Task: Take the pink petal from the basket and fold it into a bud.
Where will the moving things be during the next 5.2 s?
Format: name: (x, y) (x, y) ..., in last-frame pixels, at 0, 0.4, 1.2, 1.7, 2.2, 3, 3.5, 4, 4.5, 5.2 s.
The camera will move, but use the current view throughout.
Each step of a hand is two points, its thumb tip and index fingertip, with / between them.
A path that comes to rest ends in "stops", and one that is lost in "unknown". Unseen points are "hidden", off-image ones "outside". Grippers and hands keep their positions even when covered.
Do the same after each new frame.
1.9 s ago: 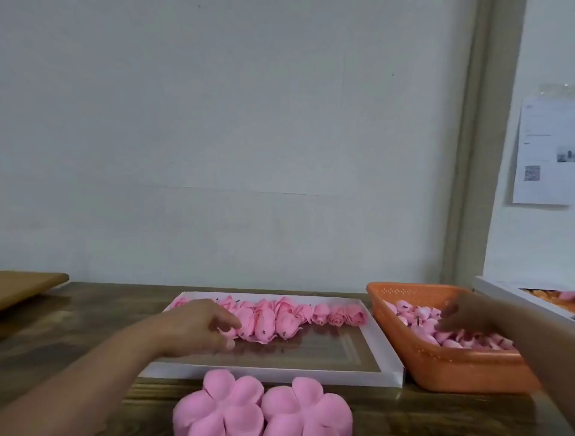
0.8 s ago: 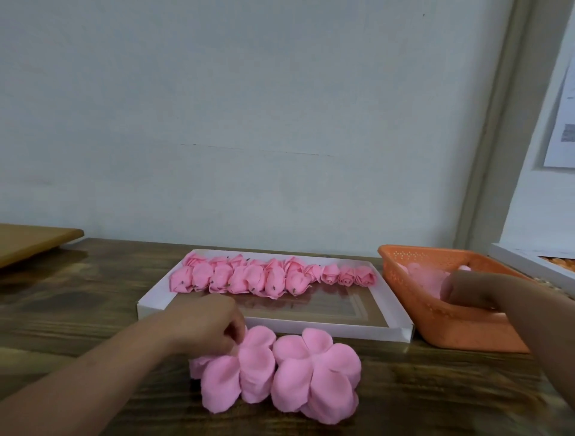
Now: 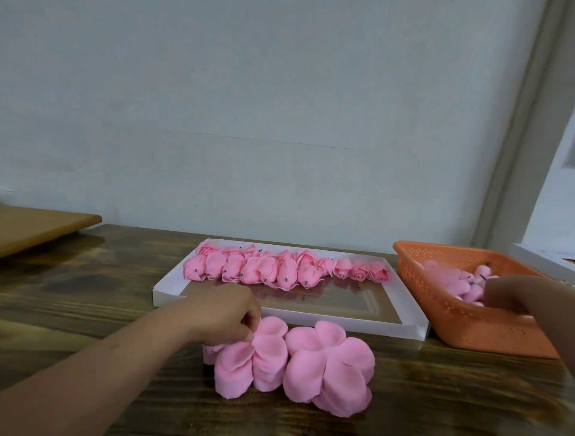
pink five-lobed petal sheet: (251, 343) (255, 332) (285, 281) (308, 275) (309, 256) (300, 265) (301, 266) (306, 273) (308, 281) (308, 283)
pink foam bud core with stem: hidden hidden hidden hidden (350, 235) (334, 261) (329, 260) (327, 262) (323, 264) (321, 274)
left hand: (247, 333)/(247, 338) (253, 318)/(257, 325) (281, 272)/(282, 275) (304, 261)/(306, 261) (283, 228)/(320, 249) (290, 247)/(295, 255) (294, 251)/(298, 253) (294, 244)/(302, 252) (310, 249)/(316, 255) (304, 253)/(308, 265)
right hand: (467, 304)/(464, 290) (463, 300)/(468, 284) (459, 218)/(471, 224) (319, 257)/(324, 260) (323, 240)/(323, 245) (319, 267)/(318, 245) (331, 260)/(321, 253) (326, 268)/(321, 264) (324, 266)/(313, 256) (318, 273)/(313, 257)

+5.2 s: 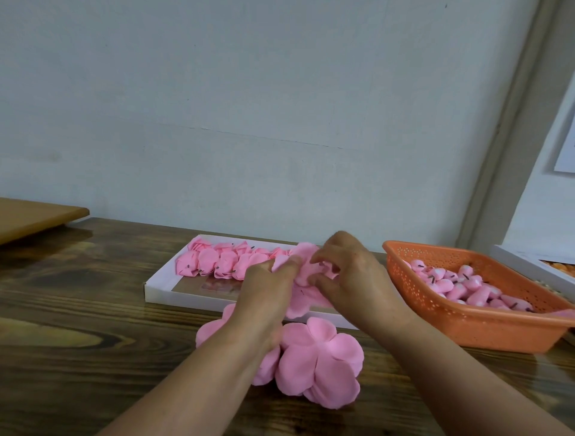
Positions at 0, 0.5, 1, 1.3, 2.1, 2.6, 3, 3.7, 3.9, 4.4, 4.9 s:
pink five-lobed petal sheet: (302, 281) (312, 290) (317, 289) (312, 287) (315, 293) (314, 292) (311, 295) (310, 298) (309, 302) (315, 311) (317, 315)
pink foam bud core with stem: (314, 272) (316, 276) (319, 273) (314, 277) (311, 286) (313, 284) (310, 285) (311, 288) (309, 296) (312, 298) (313, 303)
left hand: (299, 252)/(302, 264) (315, 283)/(320, 272) (317, 283)/(325, 273) (296, 269)/(306, 282) (297, 261)/(327, 278) (301, 272)/(317, 277) (298, 268)/(310, 276) (297, 274)/(303, 277) (298, 277)/(310, 290) (308, 271)/(322, 300) (297, 280)/(310, 290)
right hand: (311, 271)/(307, 256) (312, 276)/(309, 271) (321, 274)/(315, 261) (318, 277)/(312, 271) (315, 284)/(310, 276) (320, 282)/(316, 274) (310, 283)/(311, 276) (320, 283)/(312, 280) (318, 289)/(310, 291) (318, 289)/(309, 285) (310, 292)/(315, 288)

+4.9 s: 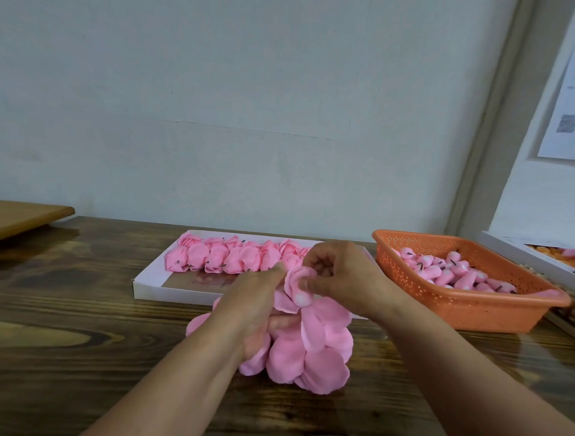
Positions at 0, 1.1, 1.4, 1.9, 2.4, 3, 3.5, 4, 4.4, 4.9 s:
pink five-lobed petal sheet: (306, 304) (301, 299) (299, 300) (299, 314) (297, 307) (295, 318) (297, 316) (302, 327) (304, 309) (302, 313)
left hand: (286, 271)/(299, 280) (281, 264)/(296, 279) (282, 292)/(291, 290) (282, 277)/(302, 292) (271, 257)/(301, 289) (304, 306)/(303, 299) (305, 304)/(305, 298) (307, 315)/(311, 309) (280, 300)/(297, 292) (283, 292)/(287, 294)
right hand: (298, 282)/(303, 278) (308, 269)/(311, 269) (305, 273)/(303, 272) (293, 291)/(285, 295) (292, 280)/(295, 282) (285, 281)/(295, 286) (300, 291)/(298, 286) (297, 291)/(288, 289) (314, 280)/(305, 282) (306, 284)/(295, 284)

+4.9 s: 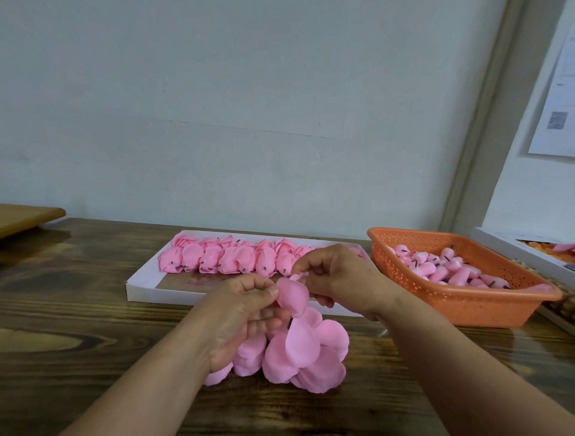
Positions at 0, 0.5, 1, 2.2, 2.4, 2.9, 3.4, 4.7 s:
pink five-lobed petal sheet: (297, 312) (299, 311) (302, 303) (281, 300) (284, 301) (287, 288) stops
left hand: (278, 292)/(282, 294) (282, 289)/(291, 295) (287, 279)/(297, 281) (272, 270)/(282, 275) (282, 279)/(287, 268) (285, 286)/(287, 280) (283, 284)/(292, 277) (287, 293)/(288, 293)
right hand: (301, 283)/(290, 283) (294, 275)/(289, 278) (290, 266)/(293, 274) (291, 266)/(284, 270) (296, 264)/(288, 270) (303, 269)/(293, 279) (298, 273)/(293, 276) (309, 277)/(299, 277)

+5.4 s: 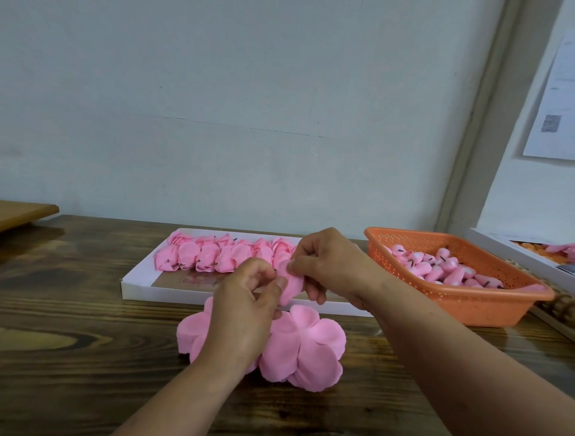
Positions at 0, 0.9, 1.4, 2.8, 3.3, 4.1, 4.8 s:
pink five-lobed petal sheet: (289, 281) (290, 283) (288, 285) (288, 286) (290, 284) (274, 291) (282, 287)
left hand: (282, 279)/(280, 280) (292, 284)/(299, 270) (288, 283)/(297, 274) (292, 283)/(304, 285) (294, 281)/(301, 278) (294, 256)/(304, 279) (298, 247)/(318, 264)
right hand: (291, 266)/(296, 276) (292, 261)/(294, 276) (291, 274)/(293, 269) (295, 269)/(294, 269) (290, 268)/(296, 271) (313, 270)/(310, 270) (275, 294)/(277, 283)

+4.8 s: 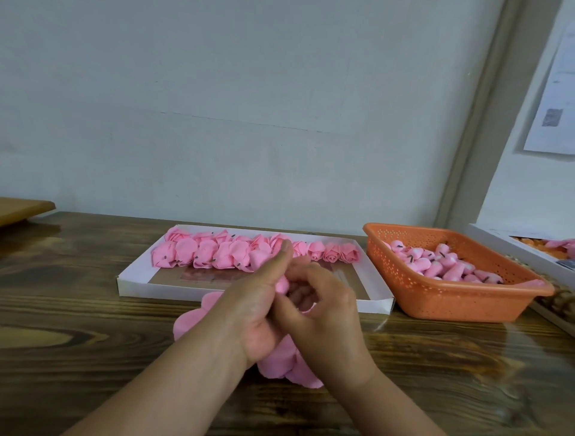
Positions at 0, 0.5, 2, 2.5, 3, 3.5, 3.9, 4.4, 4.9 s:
pink five-lobed petal sheet: (279, 283) (267, 263) (302, 283) (299, 283) (299, 272) (304, 261) (337, 277) (342, 281) (344, 275)
pink five-lobed petal sheet: (286, 355) (286, 355) (286, 355) (286, 355) (286, 355) (286, 355) (286, 355) (300, 332) (298, 320)
left hand: (296, 243)/(316, 260) (307, 257)/(310, 281) (340, 307)/(334, 303) (335, 312)/(330, 303) (331, 310)/(331, 306) (344, 286)/(334, 280) (281, 306)/(289, 310) (280, 306)/(284, 313) (285, 301)/(285, 308)
right hand: (272, 291)/(274, 280) (300, 290)/(296, 279) (310, 294)/(301, 275) (309, 287)/(309, 284) (293, 279)/(296, 277) (300, 251)/(300, 258) (337, 260)/(337, 271) (343, 265)/(342, 277) (346, 258)/(348, 269)

